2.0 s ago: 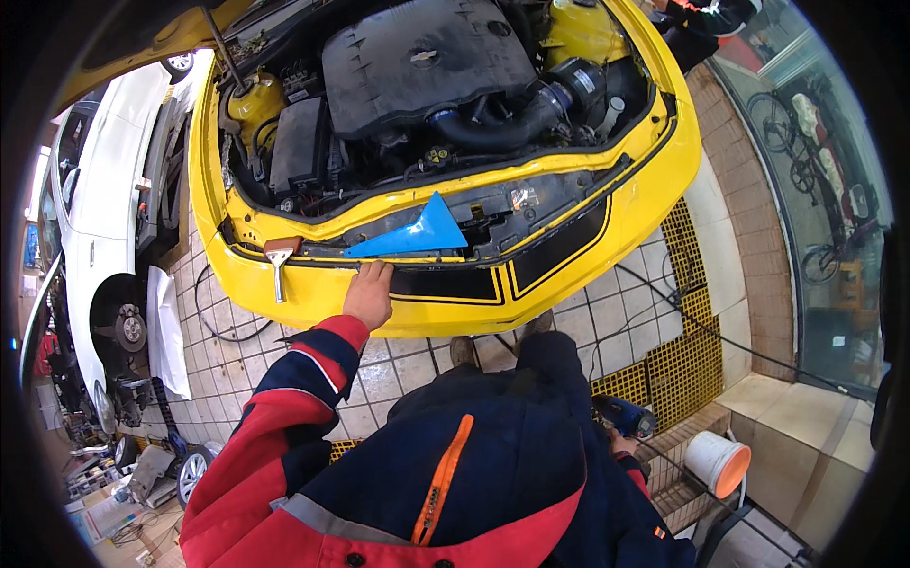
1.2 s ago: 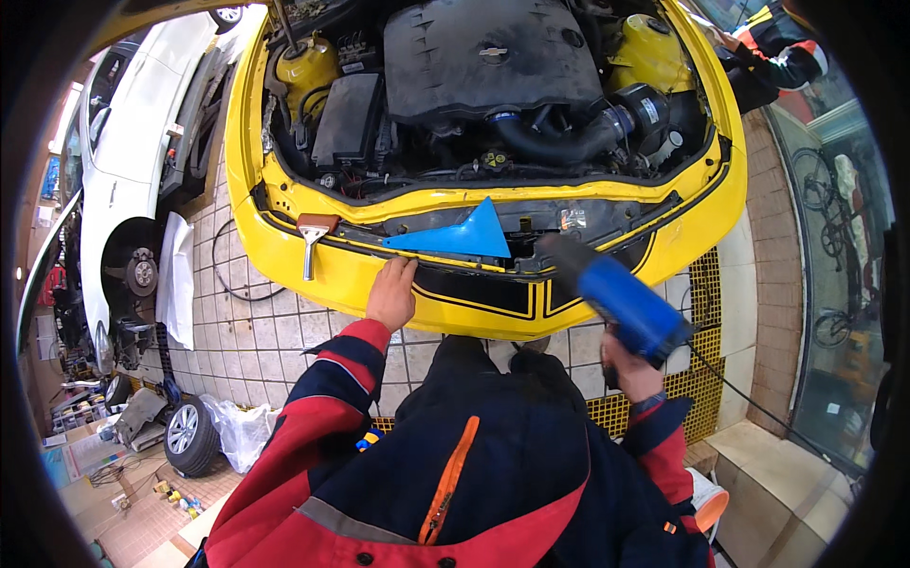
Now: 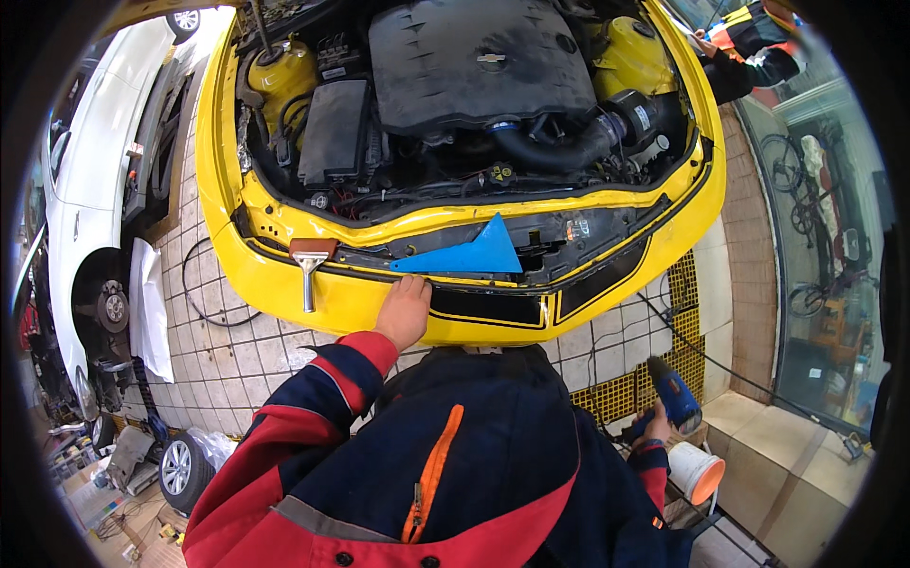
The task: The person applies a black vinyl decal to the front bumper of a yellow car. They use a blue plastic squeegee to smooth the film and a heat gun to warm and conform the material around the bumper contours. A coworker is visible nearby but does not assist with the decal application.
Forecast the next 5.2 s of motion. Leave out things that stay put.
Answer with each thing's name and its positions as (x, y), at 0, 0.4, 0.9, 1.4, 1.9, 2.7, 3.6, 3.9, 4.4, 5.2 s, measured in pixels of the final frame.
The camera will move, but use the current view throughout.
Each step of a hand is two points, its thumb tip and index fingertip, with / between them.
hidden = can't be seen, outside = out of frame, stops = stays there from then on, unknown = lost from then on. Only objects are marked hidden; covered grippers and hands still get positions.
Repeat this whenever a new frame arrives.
blue and black heat gun: (675, 398) (646, 373) (500, 283) (495, 276) (633, 294) (628, 432) (639, 410) (640, 409) (642, 398) (644, 389)
left hand: (421, 306)/(428, 288) (401, 307)/(418, 284) (399, 326)/(403, 317) (421, 328)/(426, 308) (424, 318)/(429, 288) (405, 313)/(416, 287) (426, 304)/(433, 283) (447, 320)/(457, 292) (438, 308)/(451, 281) (423, 297)/(421, 276)
right hand: (655, 398)/(654, 402) (625, 392)/(625, 398) (513, 317)/(511, 289) (504, 308)/(505, 286) (619, 326)/(621, 320) (620, 432)/(614, 439) (625, 414)/(621, 422) (626, 413)/(624, 422) (627, 404)/(625, 412) (631, 395)/(628, 405)

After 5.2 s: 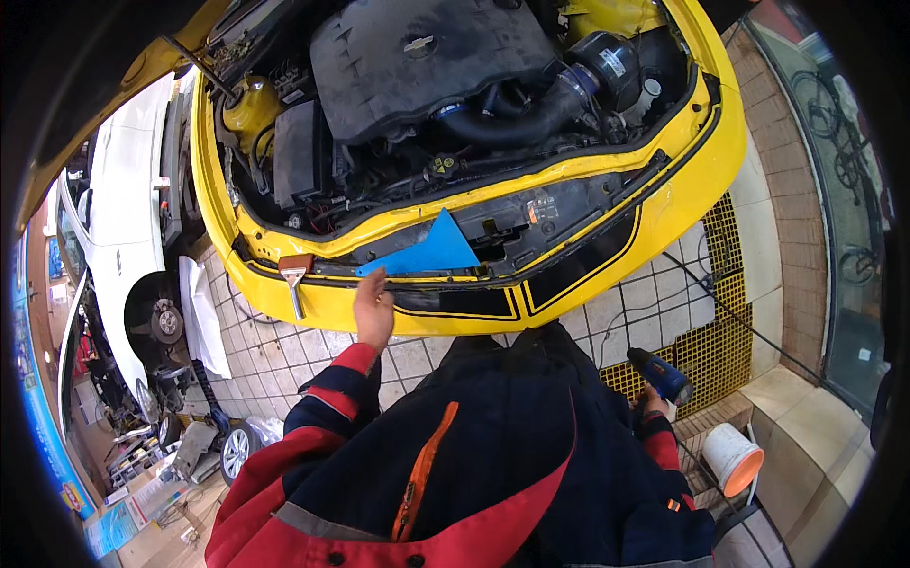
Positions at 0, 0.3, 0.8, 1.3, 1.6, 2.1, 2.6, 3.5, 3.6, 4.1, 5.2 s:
blue and black heat gun: (661, 376) (659, 374) (674, 371) (662, 378) (656, 374) (458, 364) (540, 357) (613, 397) (606, 381) (583, 369) (607, 377)
left hand: (394, 296)/(392, 275) (427, 309)/(418, 318) (423, 290)/(424, 306) (423, 280)/(428, 300) (399, 285)/(424, 300) (405, 329)/(412, 335) (432, 292)/(428, 300) (436, 274)/(433, 293) (479, 320)/(473, 320) (570, 405)/(582, 353) (598, 410)/(606, 361)
right hand: (646, 382)/(643, 393) (646, 381)/(647, 387) (659, 380)/(659, 386) (648, 387)/(649, 393) (627, 393)/(630, 396) (470, 391)/(481, 365) (525, 386)/(546, 374) (587, 411)/(595, 411) (579, 402)/(591, 395) (569, 391)/(590, 377) (590, 393)/(611, 383)

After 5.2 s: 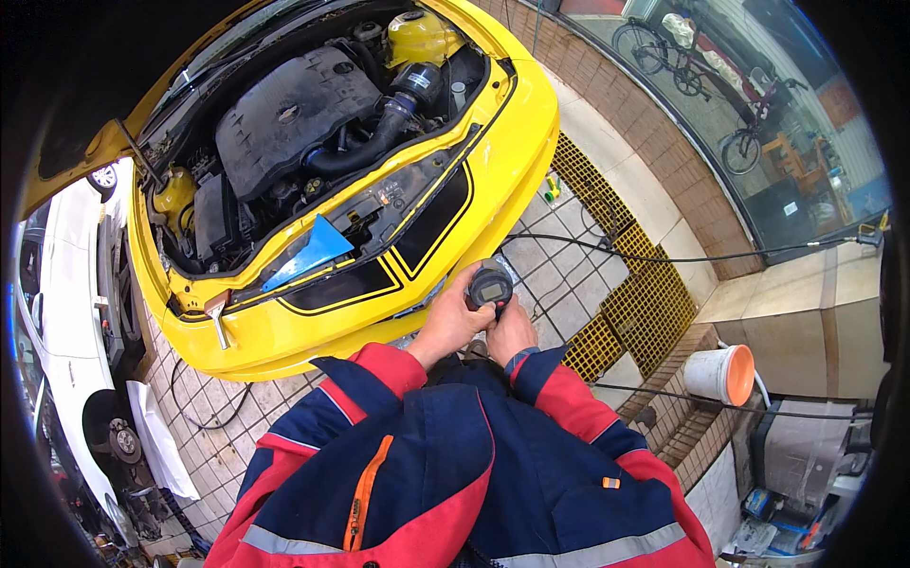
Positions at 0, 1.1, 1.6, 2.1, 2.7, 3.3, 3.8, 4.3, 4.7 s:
blue and black heat gun: (489, 287) (484, 287) (484, 287) (474, 301) (377, 275) (496, 301) (546, 346) (538, 342) (537, 355)
left hand: (490, 310)/(477, 270) (490, 307)/(469, 267) (495, 303)/(470, 267) (369, 301)/(395, 303) (347, 321)/(348, 315) (344, 284)/(342, 303) (335, 278)/(339, 289) (322, 331)/(317, 316) (331, 304)/(330, 276)
right hand: (487, 315)/(504, 302) (485, 317)/(499, 302) (485, 317)/(497, 300) (484, 333)/(487, 324) (386, 300)/(390, 283) (489, 327)/(501, 316) (531, 366)/(541, 366) (519, 362)/(530, 361) (517, 375)/(532, 371)

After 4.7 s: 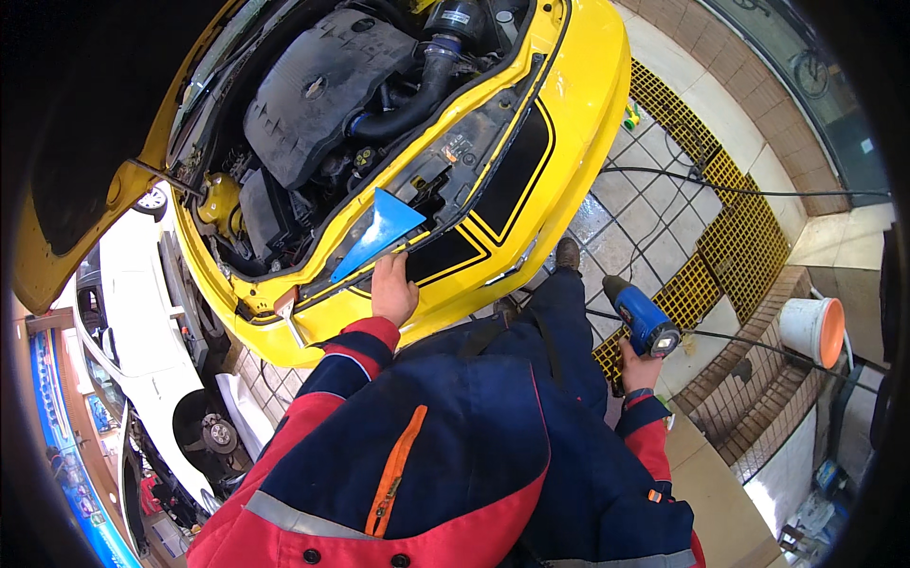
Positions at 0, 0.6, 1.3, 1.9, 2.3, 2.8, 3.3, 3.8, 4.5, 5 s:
blue and black heat gun: (643, 317) (648, 314) (654, 303) (658, 295) (646, 287) (503, 257) (609, 273) (674, 345) (655, 331) (652, 353)
left hand: (410, 283)/(404, 253) (406, 277)/(407, 255) (362, 275)/(354, 257) (415, 284)/(409, 253) (413, 280)/(411, 253) (441, 284)/(443, 256) (457, 264)/(454, 231) (450, 249)/(452, 231) (433, 259)/(430, 248) (460, 233)/(438, 232)
right hand: (622, 341)/(637, 334) (629, 332)/(634, 340) (635, 328)/(646, 331) (645, 322)/(658, 315) (632, 314)/(647, 304) (513, 288)/(519, 268) (597, 305)/(608, 294) (656, 362)/(665, 368) (635, 349)/(642, 356) (629, 372)/(635, 378)

